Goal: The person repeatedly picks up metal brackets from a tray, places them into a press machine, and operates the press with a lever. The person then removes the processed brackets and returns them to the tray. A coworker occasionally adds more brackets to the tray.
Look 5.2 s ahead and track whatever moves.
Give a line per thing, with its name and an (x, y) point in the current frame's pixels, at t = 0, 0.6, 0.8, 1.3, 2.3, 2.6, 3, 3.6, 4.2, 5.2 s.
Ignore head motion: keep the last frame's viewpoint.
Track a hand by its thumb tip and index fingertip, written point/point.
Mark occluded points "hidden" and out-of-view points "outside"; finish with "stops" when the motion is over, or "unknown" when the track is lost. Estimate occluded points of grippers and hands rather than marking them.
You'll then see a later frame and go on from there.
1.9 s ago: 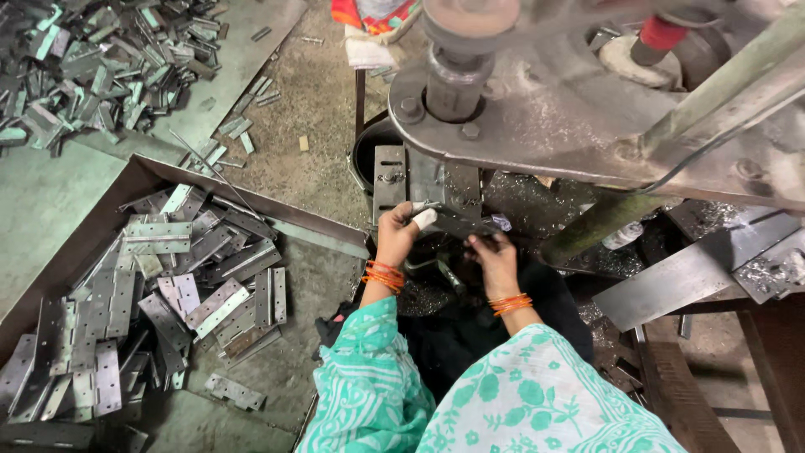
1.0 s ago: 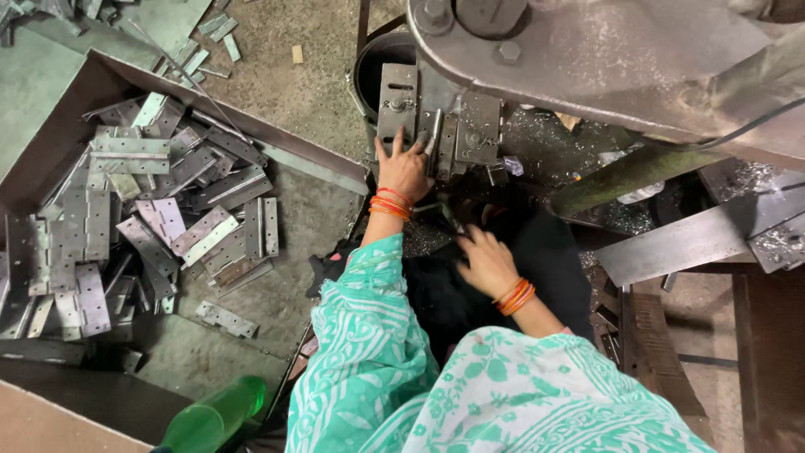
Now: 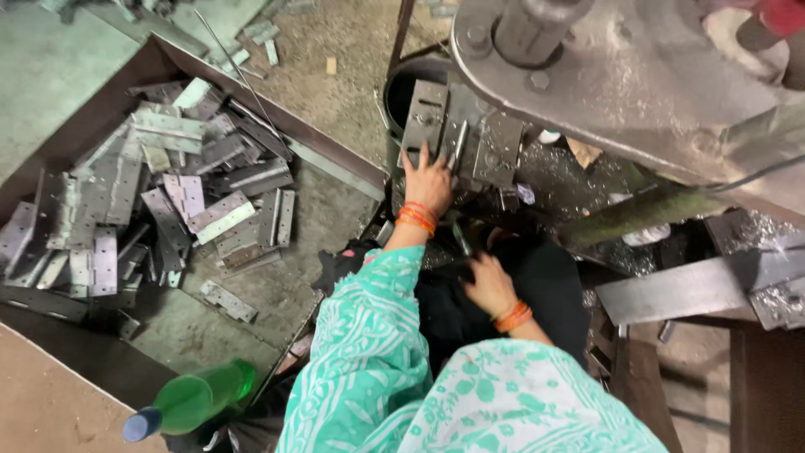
steel hinge bracket: (459, 146) (460, 134) (461, 137) (461, 134) (467, 119) (467, 123) (468, 107) (462, 121) stops
left hand: (451, 179)/(448, 166) (455, 168)/(450, 162) (453, 175)/(451, 166) (454, 170)/(451, 164) (463, 156)/(459, 145) (466, 169)/(458, 161) (470, 152)/(457, 136) (440, 144)/(425, 119) (299, 211)/(274, 186) (339, 251)/(309, 210)
right hand: (462, 280)/(468, 262) (458, 283)/(455, 265) (457, 276)/(460, 257) (458, 274)/(457, 259) (455, 277)/(455, 256) (456, 284)/(452, 269) (462, 266)/(468, 243) (461, 273)/(460, 260) stops

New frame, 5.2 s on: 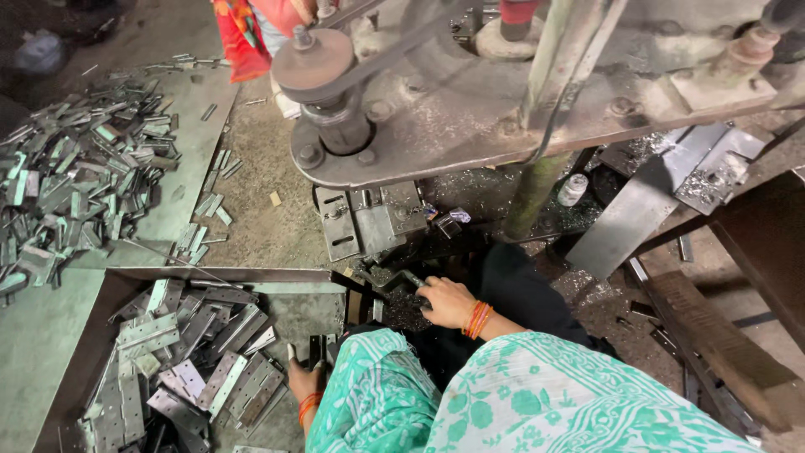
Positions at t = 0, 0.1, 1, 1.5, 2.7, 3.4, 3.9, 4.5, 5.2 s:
steel hinge bracket: (321, 351) (321, 352) (378, 225) (381, 225) (374, 223) stops
metal press lever handle: (414, 279) (414, 279) (417, 278) (414, 275) (396, 261) stops
left hand: (324, 350)/(282, 331) (321, 354)/(286, 334) (368, 230)/(357, 218) (386, 247)/(380, 239) (385, 258)/(370, 227) (390, 253)/(370, 221) (389, 245)/(370, 220) (390, 240)/(371, 216) (383, 240)/(371, 216)
right hand: (424, 313)/(421, 297) (424, 313)/(421, 298) (432, 308)/(428, 289) (430, 307)/(426, 287) (417, 292)/(407, 288) (410, 281)/(403, 278) (406, 280)/(400, 274) (402, 285)/(387, 266) (431, 246)/(418, 227)

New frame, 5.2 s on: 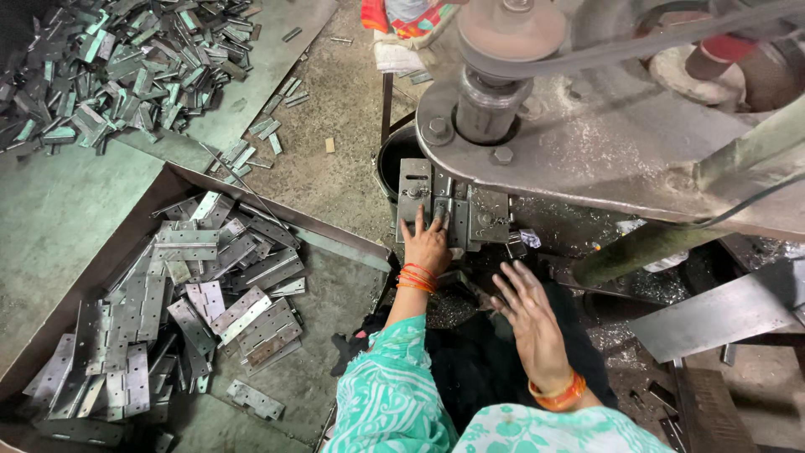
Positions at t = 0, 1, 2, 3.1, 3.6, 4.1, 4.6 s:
steel hinge bracket: (450, 223) (451, 223) (459, 220) (458, 182) (457, 178) (457, 176) (455, 192)
left hand: (450, 248)/(446, 218) (448, 261)/(449, 221) (454, 253)/(452, 230) (467, 242)/(456, 222) (463, 233)/(452, 207) (461, 233)/(454, 214) (461, 247)/(451, 230)
right hand: (531, 298)/(514, 264) (505, 404)/(473, 321) (485, 335)/(480, 300) (488, 325)/(489, 300) (483, 319)/(481, 289) (481, 320)/(480, 290) (485, 325)/(488, 297)

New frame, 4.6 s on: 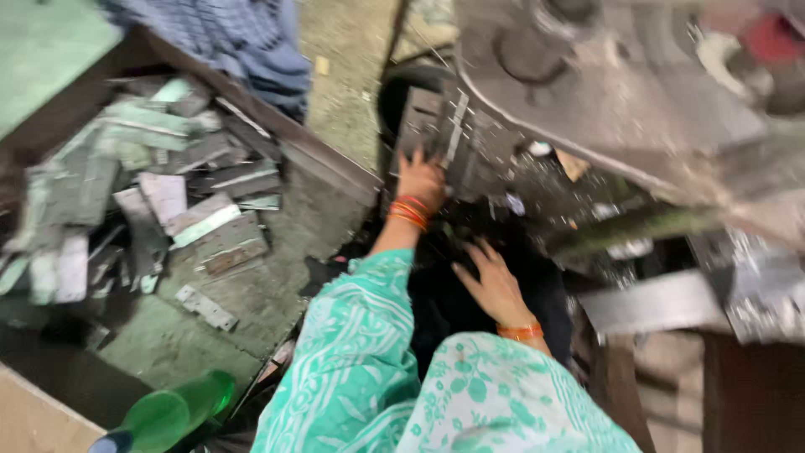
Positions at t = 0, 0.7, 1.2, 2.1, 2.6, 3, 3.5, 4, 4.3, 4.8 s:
steel hinge bracket: (454, 136) (449, 144) (457, 121) (455, 110) (456, 111) (459, 112) (459, 110) (460, 109) (461, 115) (457, 125)
tan cardboard scrap: (572, 165) (572, 165) (572, 165) (572, 165) (577, 145) (574, 142) (571, 137) (567, 133) (565, 139) (563, 166)
left hand: (447, 193)/(440, 174) (443, 192)/(439, 167) (448, 175)/(443, 162) (447, 172)/(449, 158) (447, 174)/(448, 161) (447, 170)/(448, 158) (448, 172)/(450, 163) (449, 169)/(451, 162) (447, 170)/(449, 163) (448, 180)/(444, 167)
right hand: (458, 268)/(466, 243) (511, 251)/(524, 228) (511, 194)/(518, 170) (519, 152)/(542, 127) (540, 157)/(558, 135) (545, 104)/(547, 94) (520, 97)/(528, 86) (532, 143)/(525, 128) (528, 141)/(523, 134) (527, 172)/(522, 167)

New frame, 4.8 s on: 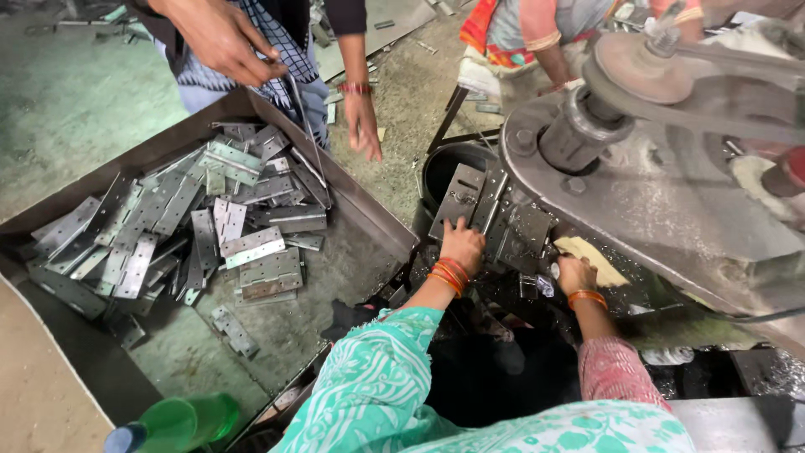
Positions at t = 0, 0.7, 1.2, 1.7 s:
small white bottle with teal cap: (556, 269) (561, 264) (546, 247) (563, 296)
right hand: (558, 261)/(553, 255) (574, 247)/(579, 228) (536, 251)/(555, 220) (553, 290)/(584, 283)

